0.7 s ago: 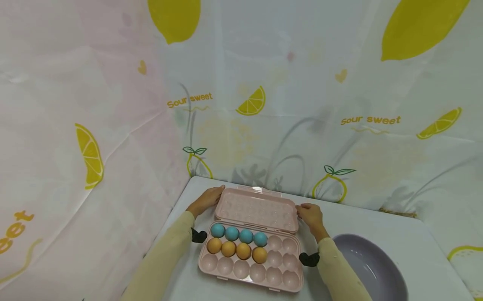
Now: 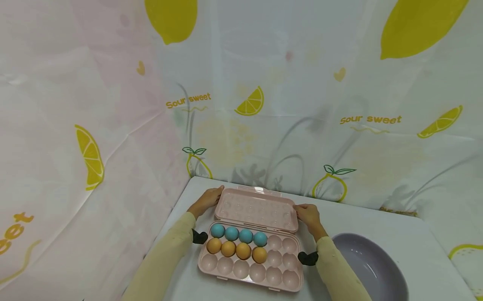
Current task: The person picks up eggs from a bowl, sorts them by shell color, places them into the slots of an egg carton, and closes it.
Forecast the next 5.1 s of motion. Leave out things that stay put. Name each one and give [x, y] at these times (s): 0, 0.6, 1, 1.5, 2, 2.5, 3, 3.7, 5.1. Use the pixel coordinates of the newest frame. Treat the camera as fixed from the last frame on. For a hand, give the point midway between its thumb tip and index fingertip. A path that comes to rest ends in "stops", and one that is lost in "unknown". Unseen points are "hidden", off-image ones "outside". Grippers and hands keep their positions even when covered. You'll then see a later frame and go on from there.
pink egg carton lid: [257, 210] [257, 208] [257, 205] [259, 203] [261, 204] [260, 213] [257, 232] [251, 256] [252, 257]
left hand: [220, 190] [220, 188] [217, 184] [212, 182] [207, 183] [199, 189] [197, 205] [211, 245] [227, 276]
right hand: [291, 208] [292, 206] [294, 202] [298, 198] [310, 198] [316, 209] [312, 228] [285, 264] [267, 278]

